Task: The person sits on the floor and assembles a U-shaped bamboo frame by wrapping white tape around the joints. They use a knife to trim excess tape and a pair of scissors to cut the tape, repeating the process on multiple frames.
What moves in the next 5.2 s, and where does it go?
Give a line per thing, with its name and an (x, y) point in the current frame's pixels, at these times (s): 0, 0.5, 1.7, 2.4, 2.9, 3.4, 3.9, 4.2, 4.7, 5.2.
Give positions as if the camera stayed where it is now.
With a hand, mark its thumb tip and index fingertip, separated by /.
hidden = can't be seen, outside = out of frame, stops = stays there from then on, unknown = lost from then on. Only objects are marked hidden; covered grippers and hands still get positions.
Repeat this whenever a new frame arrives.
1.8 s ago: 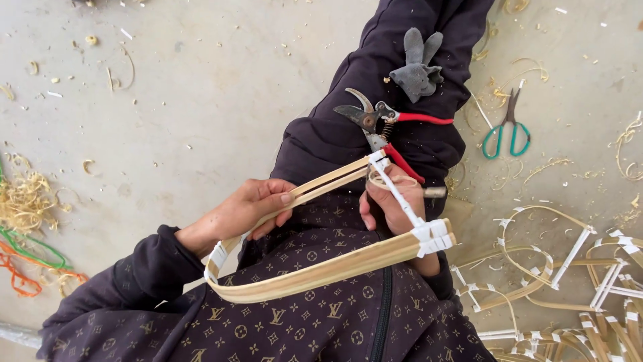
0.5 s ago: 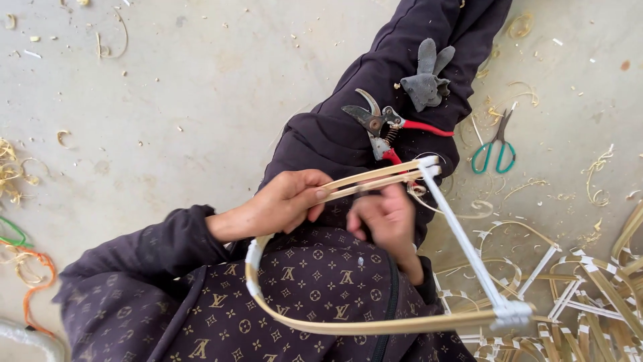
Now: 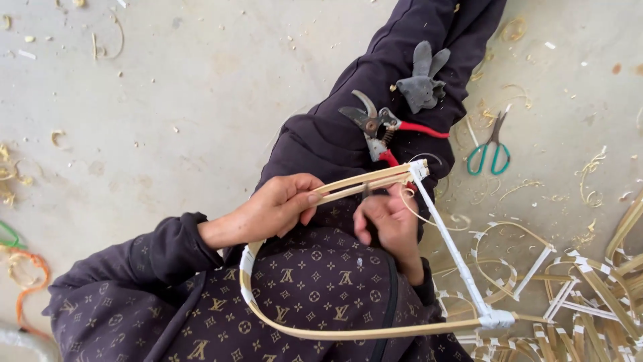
U-shaped bamboo frame with white tape: (372, 256) (382, 255) (335, 267) (354, 206) (390, 165) outside outside (560, 64) (452, 120) outside
knife with wooden handle: (376, 208) (352, 223) (386, 229) (389, 200) (420, 165) (508, 122) (484, 170) (472, 176) (450, 204) (436, 207)
left hand: (314, 196)/(324, 202) (317, 194)/(327, 201) (287, 206)/(302, 213) (314, 175)/(321, 181) (344, 148)/(352, 154) (378, 79)/(391, 89) (393, 50)/outside (409, 137)/(430, 79) (406, 73)/(447, 53) (350, 12)/outside
right hand: (372, 202)/(372, 173) (349, 209)/(355, 182) (383, 203)/(375, 197) (369, 182)/(405, 145) (407, 143)/(438, 107) (508, 65)/(562, 34) (527, 116)/(514, 68) (526, 114)/(506, 64) (469, 128)/(436, 113) (463, 140)/(437, 139)

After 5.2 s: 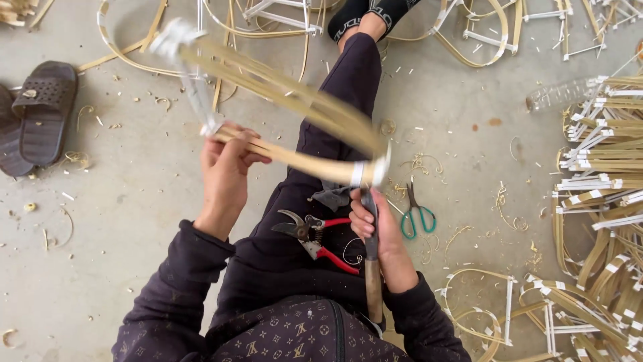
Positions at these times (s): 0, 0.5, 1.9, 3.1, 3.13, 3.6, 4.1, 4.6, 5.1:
U-shaped bamboo frame with white tape: (276, 116) (371, 201) (353, 252) (392, 275) (384, 281) (397, 273) (385, 265) (377, 224) (376, 217)
knife with wooden handle: (372, 251) (349, 251) (351, 252) (342, 273) (350, 273) (313, 285) (330, 276) (314, 257) (322, 253)
left hand: (251, 140)/(251, 131) (306, 205)/(303, 183) (280, 239)/(294, 239) (286, 241)/(302, 242) (283, 244)/(299, 246) (290, 238)/(305, 239) (276, 235)/(290, 236) (284, 226)/(297, 225) (293, 228)/(306, 228)
right hand: (368, 194)/(350, 200) (340, 196)/(327, 193) (338, 238)/(331, 225) (330, 257)/(329, 239) (340, 250)/(338, 234) (305, 271)/(305, 238) (322, 251)/(318, 231) (303, 262)/(298, 227) (314, 263)/(308, 234)

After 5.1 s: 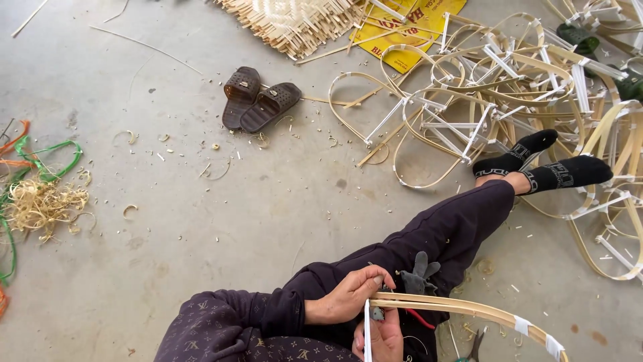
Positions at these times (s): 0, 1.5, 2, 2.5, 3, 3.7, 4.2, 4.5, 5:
U-shaped bamboo frame with white tape: (462, 327) (442, 319) (441, 322) (443, 323) (442, 325) (440, 332) outside outside outside
knife with wooden handle: (378, 317) (379, 313) (378, 312) (379, 313) (381, 308) (395, 310) (386, 336) (385, 327) (366, 331)
left hand: (380, 277)/(389, 286) (364, 278)/(373, 286) (364, 277)/(374, 285) (365, 277)/(375, 285) (362, 275)/(372, 276) (360, 242)/(357, 240) (383, 295)/(397, 296) (388, 289)/(405, 294) (381, 290)/(396, 303)
right hand: (367, 319)/(375, 291) (373, 314)/(375, 296) (373, 312)/(375, 296) (375, 313)/(376, 296) (375, 311)/(377, 296) (391, 308)/(389, 294) (389, 320)/(394, 304) (385, 321)/(387, 305) (369, 320)/(377, 298)

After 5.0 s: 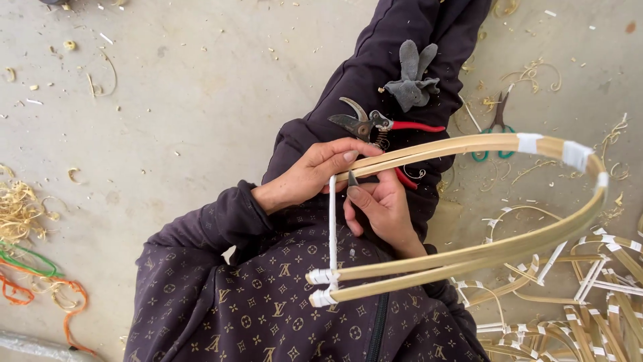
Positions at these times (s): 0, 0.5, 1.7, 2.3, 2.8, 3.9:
U-shaped bamboo frame with white tape: (452, 216) (417, 219) (416, 249) (406, 256) (414, 254) (347, 269)
knife with wooden handle: (358, 199) (383, 195) (372, 211) (354, 215) (357, 213) (355, 218)
left hand: (352, 153)/(378, 155) (318, 159)/(340, 159) (312, 174)/(332, 182) (304, 181)/(325, 189) (313, 177)/(334, 183) (320, 199)/(334, 202)
right hand: (354, 189)/(359, 154) (378, 177)/(378, 151) (365, 193)/(360, 179) (356, 201)/(352, 186) (353, 200)/(354, 180) (350, 204)/(358, 191)

